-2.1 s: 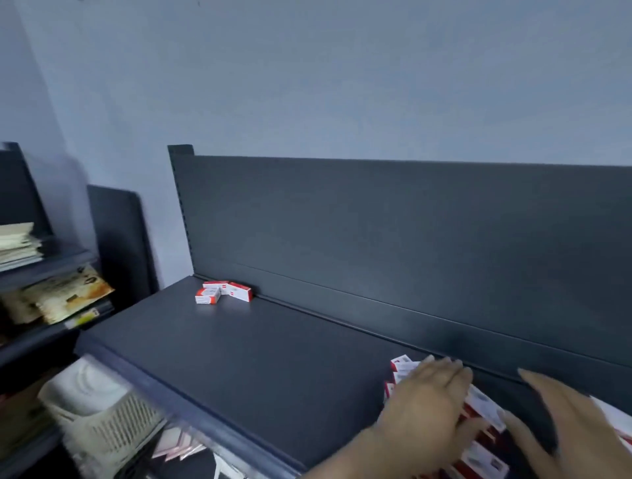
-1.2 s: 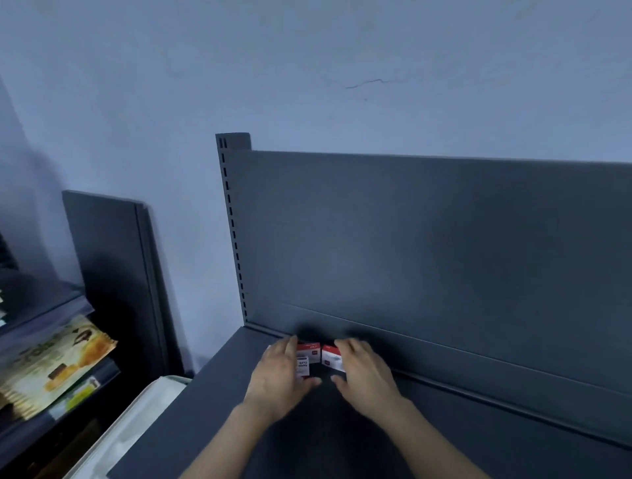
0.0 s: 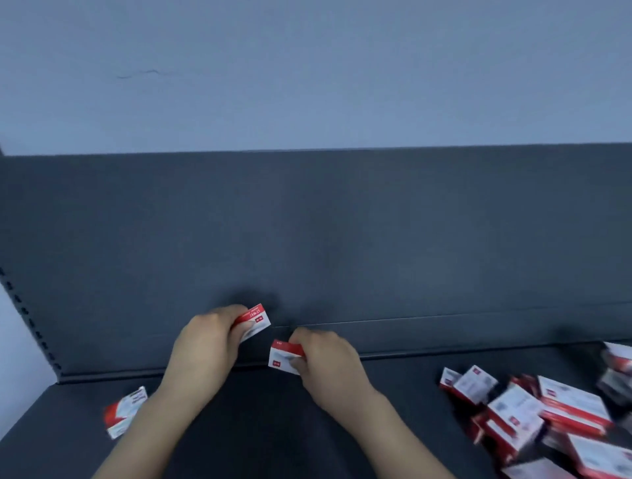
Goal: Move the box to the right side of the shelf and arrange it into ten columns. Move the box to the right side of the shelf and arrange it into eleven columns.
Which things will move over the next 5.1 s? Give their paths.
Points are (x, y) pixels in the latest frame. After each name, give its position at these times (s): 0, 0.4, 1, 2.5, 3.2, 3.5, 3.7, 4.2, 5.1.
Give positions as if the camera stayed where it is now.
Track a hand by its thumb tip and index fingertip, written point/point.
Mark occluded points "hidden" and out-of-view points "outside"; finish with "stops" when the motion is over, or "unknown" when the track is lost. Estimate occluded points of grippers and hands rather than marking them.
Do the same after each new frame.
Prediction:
red and white staple box: (251, 322) (473, 336) (486, 373) hidden (479, 378) stops
red and white staple box: (286, 357) (518, 360) (520, 372) hidden (545, 374) stops
orange and white paper clip boxes: (125, 411) hidden hidden (123, 412) (285, 360) (475, 365) (631, 376) outside outside
left hand: (248, 316)/(249, 323) (469, 329)/(462, 341) (482, 370)/(478, 380) (119, 430)/(103, 378) unknown
right hand: (297, 350)/(293, 341) (527, 355)/(519, 344) (525, 360)/(521, 365) (132, 421)/(130, 395) (326, 348)/(322, 326) (513, 379)/(493, 344) outside/(612, 347) outside outside

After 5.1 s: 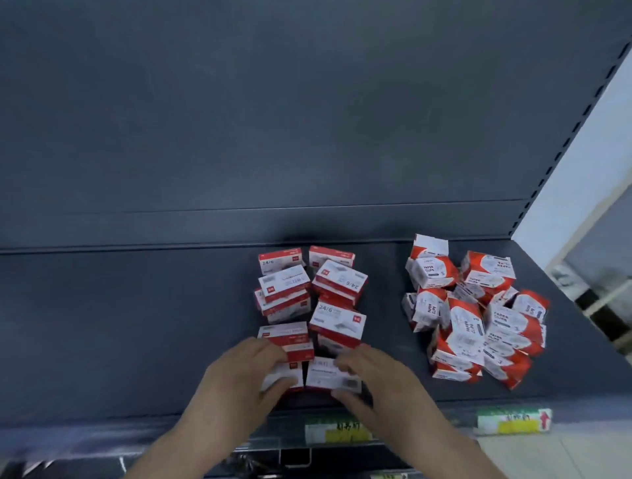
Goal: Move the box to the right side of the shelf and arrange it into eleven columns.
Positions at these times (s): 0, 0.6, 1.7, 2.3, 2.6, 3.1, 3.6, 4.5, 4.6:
red and white staple box: (284, 376) (274, 380) (297, 400) stops
red and white staple box: (331, 374) (328, 374) (357, 395) stops
red and white staple box: (296, 351) (296, 351) (306, 358) (300, 358) (304, 373) (294, 381) stops
red and white staple box: (338, 321) (338, 321) (331, 318) (345, 330) (347, 375) (352, 378) stops
red and white staple box: (283, 333) (283, 333) (283, 333) (283, 333) (283, 333) (285, 327) (295, 345) (290, 369) (290, 369)
red and white staple box: (338, 342) (338, 342) (338, 342) (338, 342) (338, 342) (337, 334) (340, 355) (347, 366) (347, 366)
left hand: (301, 382)/(293, 369) (276, 392)/(266, 360) (315, 362)/(299, 344) (307, 366)/(299, 344) (313, 363)/(318, 356) (295, 341)/(267, 316) (285, 341)/(274, 362) (299, 285)/(283, 284) (300, 286)/(285, 279)
right hand: (324, 390)/(321, 369) (328, 446)/(326, 384) (321, 328)/(327, 300) (336, 339)/(338, 323) (340, 373)/(335, 366) (334, 332)/(327, 304) (334, 350)/(329, 337) (332, 271)/(350, 254) (333, 274)/(347, 261)

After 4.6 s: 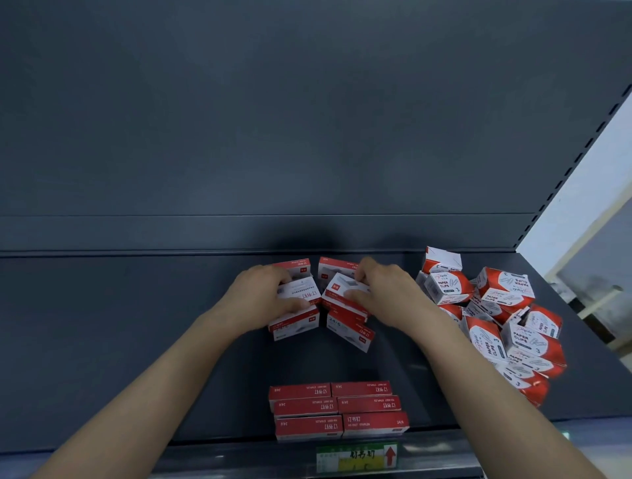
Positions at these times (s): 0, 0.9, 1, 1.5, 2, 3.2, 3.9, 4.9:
red and white staple box: (300, 290) (299, 377) stops
red and white staple box: (345, 289) (363, 374) stops
red and white staple box: (291, 315) (291, 315) (296, 301) (300, 302) (303, 352) (297, 366) stops
red and white staple box: (344, 306) (344, 306) (342, 295) (343, 300) (365, 331) (357, 358) stops
red and white staple box: (295, 325) (295, 325) (295, 325) (295, 325) (295, 325) (295, 325) (306, 318) (299, 354)
red and white staple box: (351, 331) (351, 331) (351, 331) (351, 331) (351, 331) hidden (345, 351) (357, 351)
red and white staple box: hidden hidden hidden hidden (282, 304) hidden hidden (296, 305)
red and white staple box: hidden hidden hidden hidden (344, 306) (361, 311) (346, 305) (336, 309)
left hand: (309, 301)/(292, 293) (308, 313)/(303, 298) (306, 305)/(297, 280) (306, 318)/(300, 291) (314, 351)/(317, 339) (359, 316)/(358, 313) (314, 311)/(307, 294) (290, 302)/(293, 291)
right hand: (343, 289)/(357, 275) (344, 305)/(347, 295) (338, 289)/(345, 273) (340, 301)/(344, 291) (354, 331)/(353, 319) (353, 351)/(347, 345) (347, 337)/(347, 342) (341, 307)/(337, 289)

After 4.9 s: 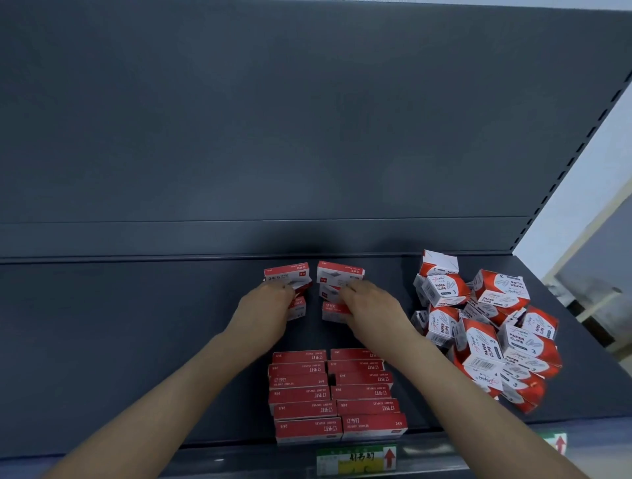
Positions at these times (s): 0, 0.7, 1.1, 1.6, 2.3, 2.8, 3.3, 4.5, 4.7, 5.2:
red and white staple box: (287, 274) (299, 272) (309, 333) (294, 337) (294, 337) (294, 337) (294, 337) (308, 334) stops
red and white staple box: (340, 274) (332, 273) (339, 336) (348, 334) stops
red and white staple box: (295, 309) (297, 345) (297, 345) (297, 345) (297, 345) (297, 345) (297, 345) (309, 345) stops
red and white staple box: (335, 312) (351, 343) stops
red and white staple box: hidden (294, 281) (294, 281) (298, 276) (294, 324) (294, 327) (294, 327) (309, 325) stops
red and white staple box: hidden (337, 296) (337, 296) (337, 295) (344, 324) (340, 323) (340, 323) (345, 325) stops
red and white staple box: hidden hidden (354, 286) (346, 299) (337, 316) (337, 317) hidden (345, 316) stops
red and white staple box: hidden hidden (281, 270) (281, 270) (281, 270) (282, 275) (291, 314) (309, 318) stops
left hand: (289, 306)/(292, 295) (299, 270)/(292, 263) (313, 332)/(299, 342) (307, 286)/(287, 275) (304, 310)/(308, 309) (278, 295)/(282, 280) (291, 313)/(294, 316) (289, 309)/(281, 299) (282, 306)/(280, 303) (291, 307)/(281, 296)
right hand: (340, 310)/(335, 293) (338, 270)/(338, 262) (343, 332)/(342, 334) (333, 293)/(348, 281) (330, 312)/(334, 316) (282, 298)/(302, 288) (306, 312)/(299, 312) (361, 313)/(366, 297) (372, 317)/(373, 302) (370, 316)/(375, 293)

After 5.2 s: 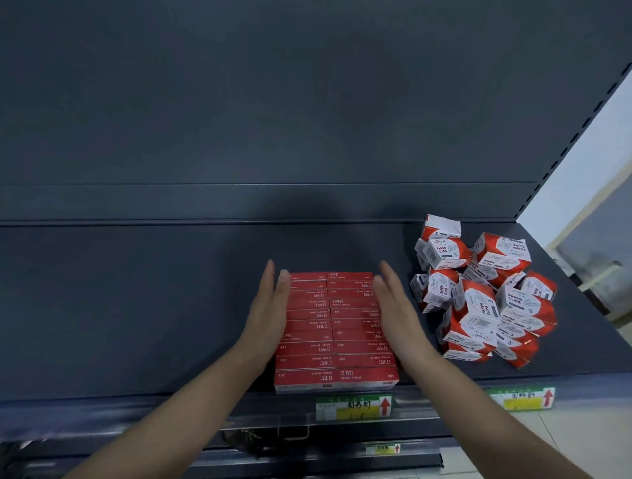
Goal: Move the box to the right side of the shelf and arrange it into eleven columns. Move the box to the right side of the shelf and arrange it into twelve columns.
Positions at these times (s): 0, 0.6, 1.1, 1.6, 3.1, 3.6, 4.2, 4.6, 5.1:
red and white staple box: (351, 293) (357, 307) (352, 293) hidden (373, 294) stops
red and white staple box: (304, 379) (304, 379) (306, 380) hidden (321, 379) stops
red and white staple box: (365, 377) (367, 377) (368, 379) (397, 376) stops
red and white staple box: (363, 359) (365, 360) (366, 361) hidden (384, 361) stops
red and white staple box: (354, 313) (355, 313) (356, 313) hidden (367, 314) stops
red and white staple box: (353, 302) (359, 315) (354, 303) hidden (366, 304) stops
red and white staple box: (308, 284) (315, 296) (312, 285) hidden (314, 286) stops
red and white staple box: (350, 284) (350, 284) (351, 284) hidden (366, 285) stops
red and white staple box: (350, 277) (339, 287) (352, 276) hidden (360, 277) stops
red and white staple box: (308, 277) (319, 287) (311, 276) hidden (315, 277) stops
orange and white paper clip box: hidden hidden hidden hidden (523, 329) (499, 331) (509, 340) (505, 344) (501, 355)
orange and white paper clip box: hidden hidden hidden hidden (547, 339) (505, 332) (505, 335) (511, 336) (516, 361)
left hand: (293, 265)/(282, 257) (328, 276)/(327, 280) (290, 272)/(284, 263) (452, 327)/(417, 269) (532, 363)/(484, 312) (485, 349)/(475, 294) (495, 356)/(501, 314) (501, 370)/(495, 316) (498, 377)/(500, 329)
right hand: (371, 275)/(377, 255) (330, 269)/(339, 284) (367, 276)/(374, 262) (468, 304)/(466, 271) (537, 315)/(547, 262) (518, 355)/(527, 347) (516, 376)/(516, 342) (518, 369)/(521, 350) (520, 374)/(519, 364)

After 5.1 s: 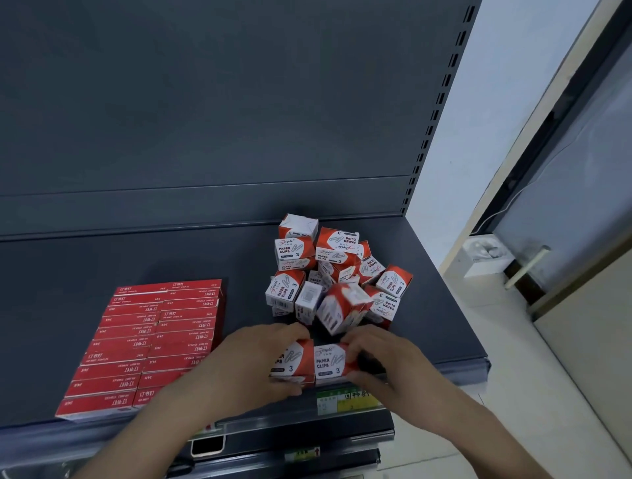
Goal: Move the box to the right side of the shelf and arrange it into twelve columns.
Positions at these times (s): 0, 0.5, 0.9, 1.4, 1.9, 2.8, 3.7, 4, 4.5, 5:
orange and white paper clip box: (294, 359) (296, 357) (298, 357) (314, 359) (305, 360) (290, 360) stops
orange and white paper clip box: (345, 306) (330, 320) (339, 317) (341, 354) (340, 355) stops
orange and white paper clip box: hidden hidden hidden (355, 303) (351, 304) (381, 345) (389, 360) stops
orange and white paper clip box: (309, 301) (309, 301) (309, 301) (309, 301) (309, 301) (313, 306) (391, 305) (386, 341) stops
left hand: (314, 381)/(325, 329) (315, 379)/(317, 323) (316, 380)/(316, 320) (355, 387)/(347, 311) (358, 385)/(353, 315) (309, 308)/(342, 277) (368, 360)/(361, 276) (349, 388)/(348, 323) (332, 307)/(303, 268) (309, 298)/(272, 259)
right hand: (342, 374)/(345, 364) (322, 336)/(306, 290) (329, 326)/(311, 286) (343, 380)/(346, 329) (353, 319)/(352, 276) (383, 365)/(378, 323) (381, 329)/(374, 287) (375, 364)/(365, 325) (372, 336)/(357, 293) (328, 262)/(329, 221)

